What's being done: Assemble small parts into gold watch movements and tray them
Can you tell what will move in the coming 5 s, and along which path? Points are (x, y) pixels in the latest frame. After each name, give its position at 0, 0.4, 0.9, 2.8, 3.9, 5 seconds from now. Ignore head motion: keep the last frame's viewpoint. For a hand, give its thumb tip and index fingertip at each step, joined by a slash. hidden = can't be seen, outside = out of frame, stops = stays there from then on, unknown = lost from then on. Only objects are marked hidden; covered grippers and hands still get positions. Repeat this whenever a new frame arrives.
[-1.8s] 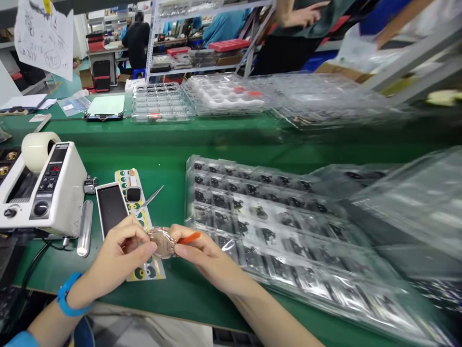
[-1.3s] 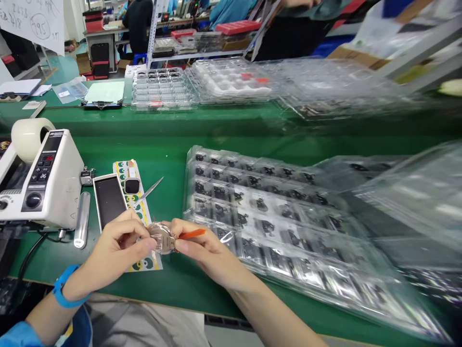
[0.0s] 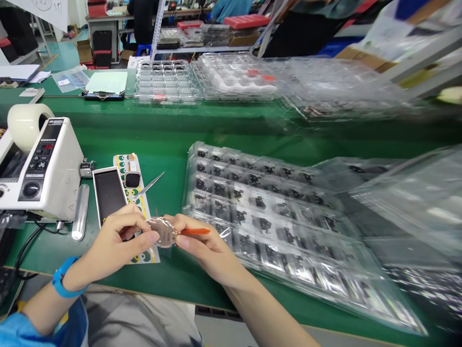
gold watch case: (162, 232) (162, 232) (162, 239) (203, 138) stops
gold watch case: hidden hidden hidden (5, 220) (134, 205) (138, 211)
orange plastic stick: (194, 231) (193, 232) (189, 234) (152, 156) (195, 235) (197, 244)
left hand: (161, 231)/(147, 246) (159, 234)/(147, 247) (156, 229)/(162, 232) (5, 212)/outside (134, 207)/(138, 190) (137, 214)/(142, 192)
right hand: (176, 235)/(174, 249) (175, 237)/(173, 249) (172, 239)/(171, 251) (145, 162)/(148, 164) (166, 225)/(156, 231) (167, 226)/(154, 226)

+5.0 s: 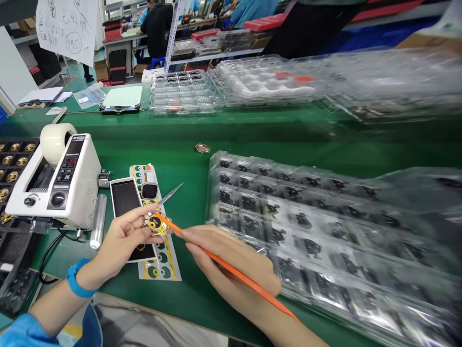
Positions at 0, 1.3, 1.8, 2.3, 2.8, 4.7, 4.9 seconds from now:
gold watch case: (157, 224) (157, 228) (148, 232) (161, 231) (158, 224) (149, 220) (153, 220)
orange plastic stick: (224, 264) (256, 240) (215, 280) (188, 247) (203, 243) hidden (298, 204)
left hand: (156, 227)/(161, 204) (165, 242)/(164, 214) (165, 235)/(157, 226) (167, 246)/(169, 215) (163, 239)/(163, 213) (152, 224)/(154, 205) (156, 226)/(158, 203)
right hand: (190, 242)/(175, 240) (236, 228)/(209, 223) (190, 248)/(173, 248) (171, 228)/(169, 233) (173, 234)/(178, 247) unknown

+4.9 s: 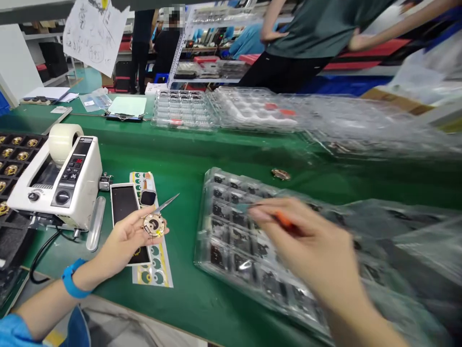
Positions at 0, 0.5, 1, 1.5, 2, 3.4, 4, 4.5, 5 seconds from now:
gold watch case: (154, 225) (163, 228) (162, 229) (157, 227) (151, 230) (154, 235) (158, 234) (150, 240) (152, 240)
orange plastic stick: (284, 221) (198, 229) (194, 231) (175, 231) (178, 234) (185, 259) (183, 258) (201, 272) (194, 261)
small round watch part: (242, 207) (164, 231) (163, 230) (158, 228) hidden hidden hidden hidden hidden
left hand: (156, 231)/(159, 209) (163, 235)/(170, 218) (164, 236)/(168, 221) (169, 228)/(158, 222) (159, 233)/(159, 235) (163, 242)/(163, 233) (164, 234)/(151, 233) (162, 246)/(153, 242) (168, 245)/(158, 245)
right hand: (252, 212)/(245, 219) (169, 228)/(170, 239) (171, 228)/(169, 239) (164, 227)/(166, 232) (165, 231)/(166, 233) (165, 241)/(158, 237) (163, 236)/(164, 235) (166, 243)/(162, 250) (165, 238)/(172, 262)

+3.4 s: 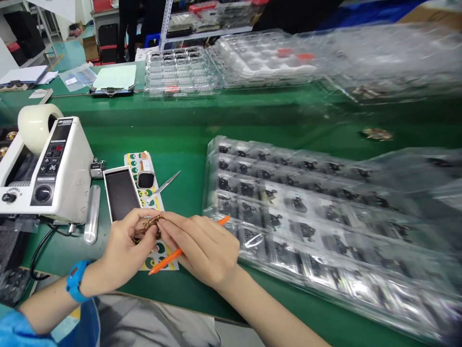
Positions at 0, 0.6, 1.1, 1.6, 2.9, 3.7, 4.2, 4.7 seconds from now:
gold watch case: (152, 223) (156, 222) (147, 230) (150, 229) (159, 226) (163, 226) (163, 228) (161, 225)
orange plastic stick: (188, 247) (185, 246) (207, 261) (198, 248) (197, 236) (190, 216) (190, 219) (185, 218)
left hand: (162, 229)/(162, 218) (162, 221)/(149, 220) (162, 235)/(151, 231) (168, 233)/(157, 233) (42, 237)/(43, 253) (165, 233)/(149, 246) (162, 230)/(147, 243) (151, 219)/(143, 234)
right hand: (165, 229)/(157, 225) (162, 223)/(163, 223) (166, 231)/(161, 240) (164, 227)/(174, 250) (168, 235)/(163, 237) (181, 223)/(174, 236) (179, 225)/(175, 239) (174, 222)/(173, 237)

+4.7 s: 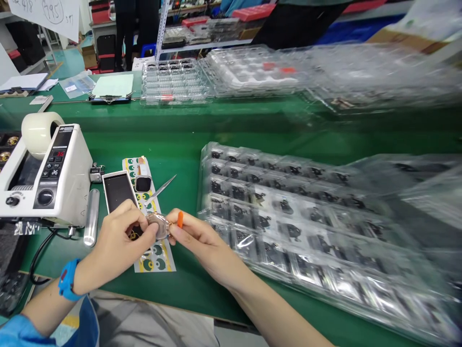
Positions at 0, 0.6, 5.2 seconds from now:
gold watch case: (158, 227) (150, 233) hidden
left hand: (149, 221)/(142, 236) (175, 244)/(175, 228) outside
right hand: (170, 224)/(169, 238) (166, 229)/(153, 232) unknown

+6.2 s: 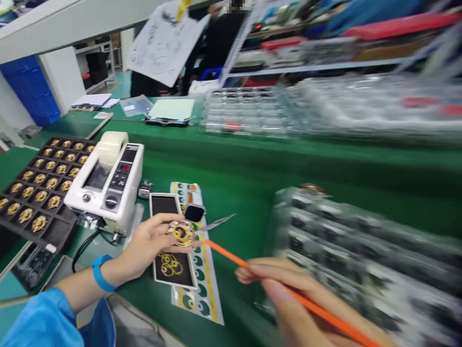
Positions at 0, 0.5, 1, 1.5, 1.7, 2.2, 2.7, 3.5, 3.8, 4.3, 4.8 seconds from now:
gold watch case: (182, 232) (189, 233) (168, 217) (165, 216) (163, 213) (164, 214) (182, 234) (182, 233) (186, 233) (182, 230) (180, 244)
orange plastic stick: hidden (271, 305) (296, 250) (217, 218) (217, 217) (222, 203) (305, 259) (276, 294) (251, 275) (206, 283) (313, 300)
left hand: (189, 236)/(187, 220) (188, 238)/(192, 221) (170, 220)/(169, 204) (167, 219)/(166, 202) (164, 217)/(165, 200) (167, 218)/(166, 202) (195, 244)/(187, 224) (196, 238)/(187, 223) (200, 241)/(190, 221) (196, 239)/(188, 220) (204, 252)/(188, 238)

